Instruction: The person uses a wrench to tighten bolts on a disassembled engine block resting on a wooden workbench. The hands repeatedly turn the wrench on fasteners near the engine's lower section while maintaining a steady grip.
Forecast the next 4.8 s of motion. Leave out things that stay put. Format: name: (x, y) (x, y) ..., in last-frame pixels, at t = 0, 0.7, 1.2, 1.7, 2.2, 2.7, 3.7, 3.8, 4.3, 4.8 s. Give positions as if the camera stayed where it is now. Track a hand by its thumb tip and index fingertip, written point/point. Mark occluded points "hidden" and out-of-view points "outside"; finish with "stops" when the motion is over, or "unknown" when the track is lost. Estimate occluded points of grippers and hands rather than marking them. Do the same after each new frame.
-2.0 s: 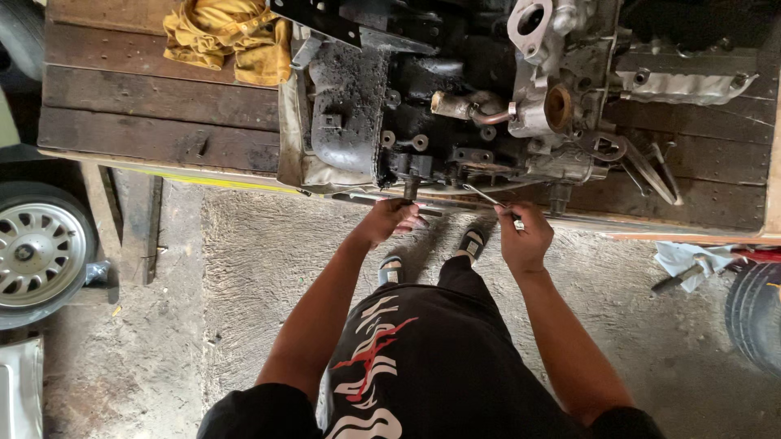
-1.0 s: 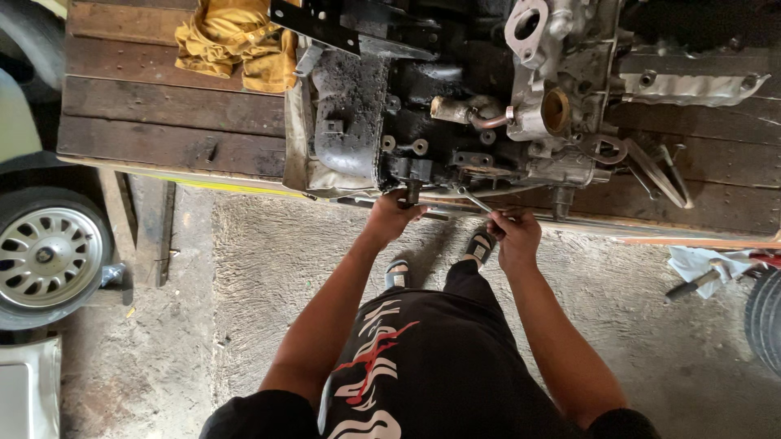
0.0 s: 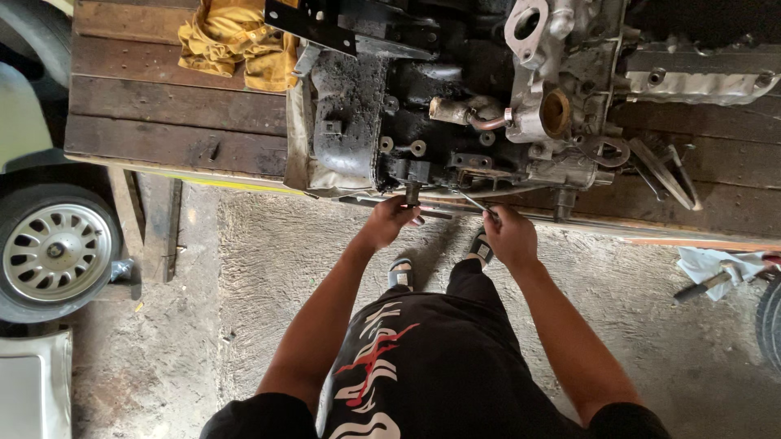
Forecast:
silver combination wrench: (480, 206) (476, 200) (474, 197) (475, 194) (482, 200) (466, 210) (472, 229) (464, 229) (470, 205) (468, 198)
left hand: (420, 207)/(419, 205) (422, 205)/(426, 192) (423, 196)/(413, 197) (402, 187)/(415, 191) (422, 197)/(415, 191) (421, 196)/(412, 190) (422, 198)/(417, 195) stops
right hand: (485, 215)/(490, 217) (485, 204)/(489, 204) (483, 200)/(483, 200) (481, 197)/(487, 197) (486, 200)/(491, 199) (454, 207)/(462, 208) (481, 244)/(475, 233) (471, 239)/(466, 238) (472, 212)/(475, 209) (472, 203)/(473, 199)

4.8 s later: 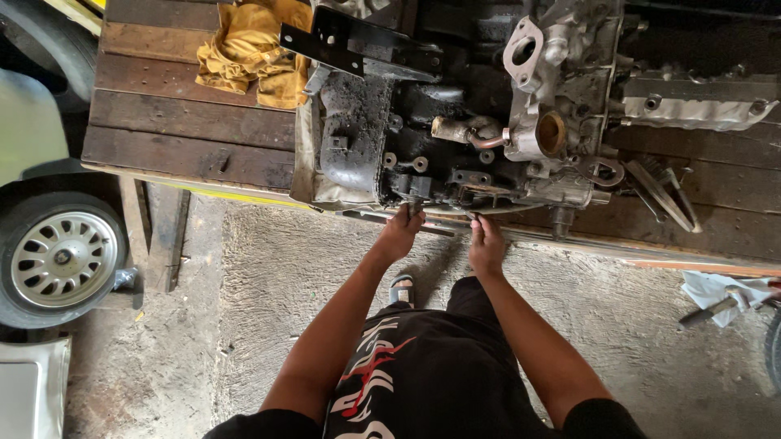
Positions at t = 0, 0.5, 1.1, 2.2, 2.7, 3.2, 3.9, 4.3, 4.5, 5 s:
silver combination wrench: (470, 216) (474, 212) (473, 214) (445, 218) (475, 208) (476, 255) (471, 223) (469, 218) stops
right hand: (474, 221)/(475, 216) (482, 215)/(484, 210) (479, 217)/(479, 214) (446, 222)/(449, 214) (468, 209)/(470, 205) (480, 268)/(474, 259) (468, 226)/(462, 224) (468, 221)/(465, 219) (471, 219)/(473, 211) (473, 219)/(476, 213)

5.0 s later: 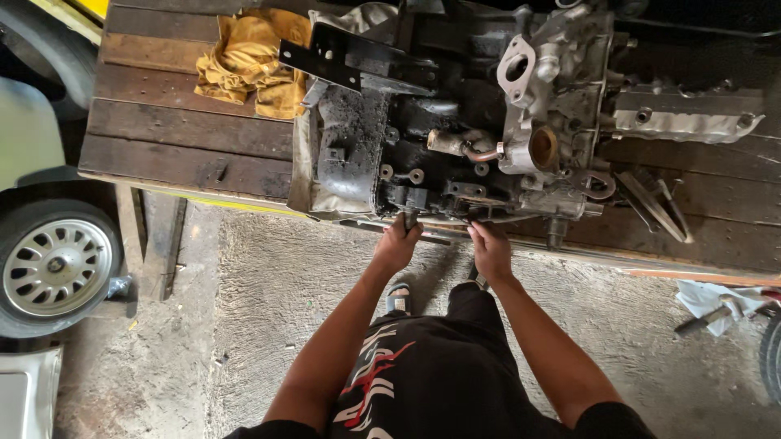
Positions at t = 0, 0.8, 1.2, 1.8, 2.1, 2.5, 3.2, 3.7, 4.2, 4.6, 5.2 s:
silver combination wrench: (465, 223) (469, 222) (471, 220) (468, 221) (486, 224) (475, 225) (486, 251) (468, 247) (465, 231) (469, 226) (472, 223)
right hand: (468, 229)/(471, 222) (475, 227)/(478, 222) (474, 224)/(478, 220) (468, 225)/(471, 220) (483, 225)/(487, 224) (466, 227)/(468, 221) (502, 257)/(500, 254) (470, 254)/(470, 250) (465, 237)/(468, 231) (470, 231)/(475, 224) (478, 226)/(481, 220)

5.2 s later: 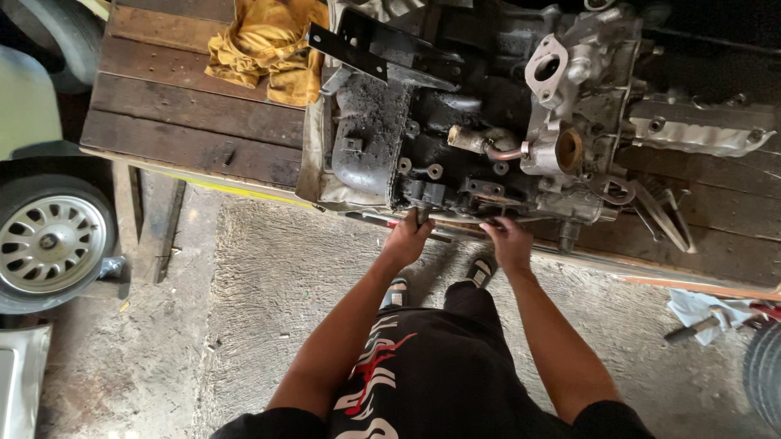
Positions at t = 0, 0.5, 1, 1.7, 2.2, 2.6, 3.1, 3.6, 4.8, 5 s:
silver combination wrench: (480, 222) (493, 222) (469, 232) (507, 249) (478, 241) (470, 232) (470, 225) (483, 224) (495, 246) (488, 254)
left hand: (430, 221)/(423, 225) (434, 220)/(423, 212) (432, 220)/(425, 218) (433, 221)/(427, 217) (432, 219)/(426, 218) (431, 218)/(422, 215) (427, 220)/(422, 222) (430, 220)/(420, 217) (436, 220)/(420, 206) (435, 220)/(423, 208)
right hand: (485, 225)/(488, 220) (497, 225)/(505, 222) (459, 234)/(467, 232) (516, 260)/(518, 260) (476, 247)/(473, 242) (469, 236)/(469, 230) (468, 229)/(471, 224) (485, 227)/(493, 223) (513, 252)/(520, 255) (487, 272)/(489, 259)

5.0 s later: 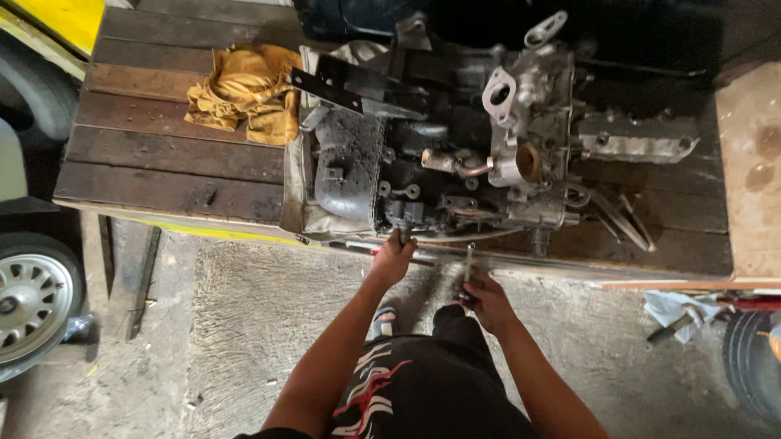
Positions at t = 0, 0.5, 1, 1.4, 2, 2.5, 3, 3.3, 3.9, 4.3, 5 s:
silver combination wrench: (467, 268) (447, 253) (443, 249) (449, 241) (462, 239) (464, 234) (464, 262) (473, 263) (452, 253) (446, 249) (450, 238)
right hand: (468, 285)/(469, 273) (447, 261)/(442, 257) (443, 251)/(440, 251) (449, 243)/(451, 237) (462, 240)/(467, 239) (462, 235)/(464, 228) (480, 267)/(480, 265) (474, 280)/(468, 267) (452, 260)/(448, 255) (447, 252)/(443, 248) (448, 240)/(452, 237)

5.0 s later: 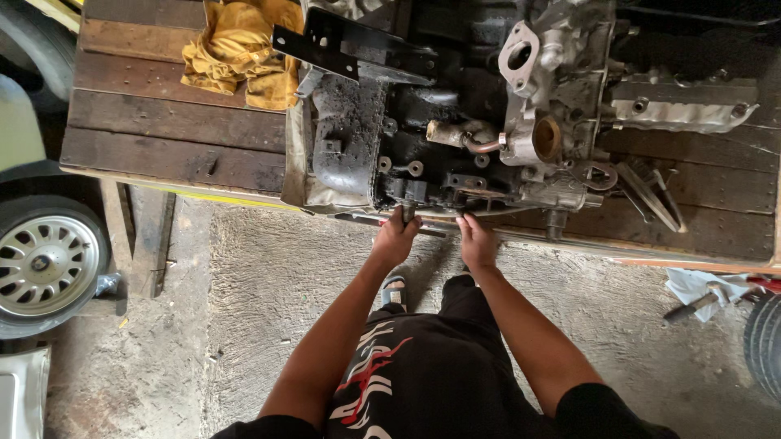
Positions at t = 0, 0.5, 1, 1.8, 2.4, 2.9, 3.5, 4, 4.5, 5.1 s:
silver combination wrench: (460, 216) (477, 220) (486, 220) (461, 262) (448, 252) (459, 238) (451, 225) (453, 218) (464, 222) (469, 220)
right hand: (458, 219)/(462, 215) (481, 223)/(487, 220) (478, 216)/(482, 219) (470, 275)/(467, 268) (464, 264)/(454, 256) (462, 248)/(455, 245) (453, 233)/(450, 226) (454, 222)/(455, 219) (465, 229)/(469, 224) (461, 221)/(466, 218)

